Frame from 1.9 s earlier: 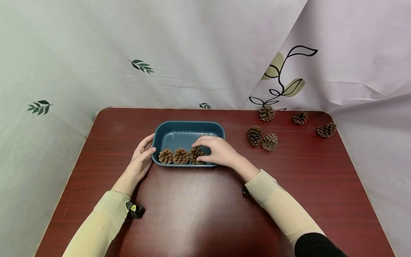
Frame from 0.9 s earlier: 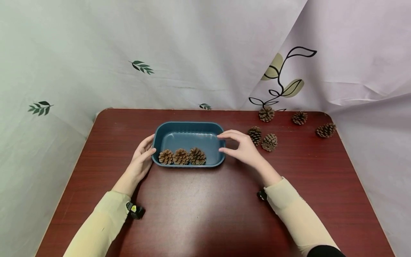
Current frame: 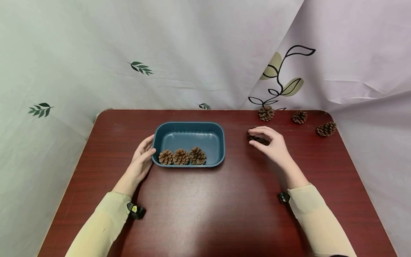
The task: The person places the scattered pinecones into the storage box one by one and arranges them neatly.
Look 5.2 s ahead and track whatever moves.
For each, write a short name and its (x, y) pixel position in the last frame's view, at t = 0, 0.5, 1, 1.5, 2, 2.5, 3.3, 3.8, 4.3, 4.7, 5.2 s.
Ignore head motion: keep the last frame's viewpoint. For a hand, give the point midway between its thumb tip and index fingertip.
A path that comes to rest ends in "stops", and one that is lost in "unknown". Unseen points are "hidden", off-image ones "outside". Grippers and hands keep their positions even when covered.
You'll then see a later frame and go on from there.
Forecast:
right hand: (248, 137) (264, 134) (271, 133) (275, 134) (275, 135) (273, 135) (272, 139) (273, 139) (275, 139) (275, 139) (271, 137)

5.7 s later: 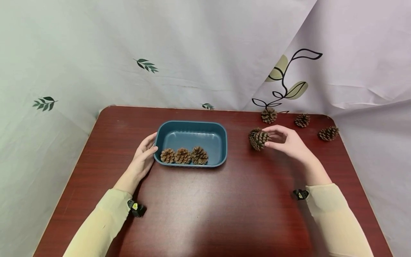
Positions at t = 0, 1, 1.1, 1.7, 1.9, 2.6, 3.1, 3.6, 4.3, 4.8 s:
brown pinecone: (260, 140) (235, 142) (231, 144) (221, 147) (218, 149) (216, 152) (216, 153) (216, 154) stops
right hand: (263, 137) (235, 139) (232, 140) (220, 144) (217, 146) (212, 151) (212, 152) (210, 154) (209, 155) (213, 152)

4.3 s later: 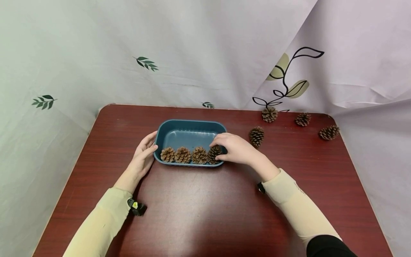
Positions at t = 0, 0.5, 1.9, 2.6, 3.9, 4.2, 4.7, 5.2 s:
right hand: (210, 154) (213, 151) (258, 140) (262, 137) (259, 139) (259, 138) (259, 138) (261, 136)

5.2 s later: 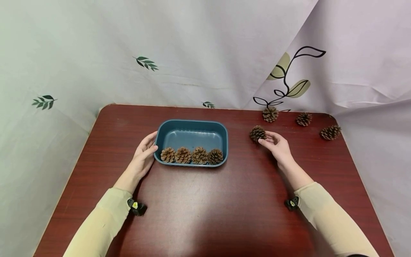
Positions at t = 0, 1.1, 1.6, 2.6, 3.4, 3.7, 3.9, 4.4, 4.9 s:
brown pinecone: (258, 134) (246, 129) (239, 125) (209, 127) (187, 134) (184, 137) (183, 136) (175, 136) (171, 139)
right hand: (261, 136) (251, 130) (241, 126) (210, 127) (187, 133) (182, 135) (180, 135) (172, 135) (168, 137)

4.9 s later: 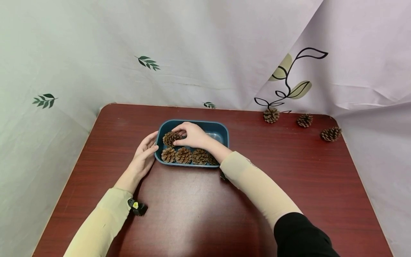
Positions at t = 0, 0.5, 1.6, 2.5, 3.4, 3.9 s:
right hand: (168, 137) (167, 137) (172, 131) (199, 119) (234, 115) (248, 117)

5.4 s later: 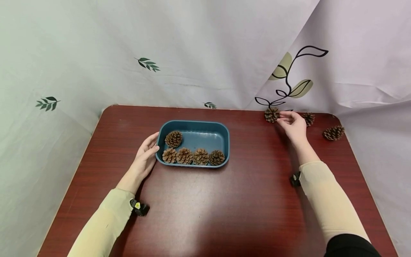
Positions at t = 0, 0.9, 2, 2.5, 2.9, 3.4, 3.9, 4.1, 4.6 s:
brown pinecone: (272, 115) (272, 114) (271, 114) (269, 115) (264, 116) (252, 115) (238, 117) (231, 118) (217, 122)
right hand: (278, 116) (276, 113) (274, 111) (273, 111) (268, 111) (255, 111) (241, 113) (235, 115) (219, 119)

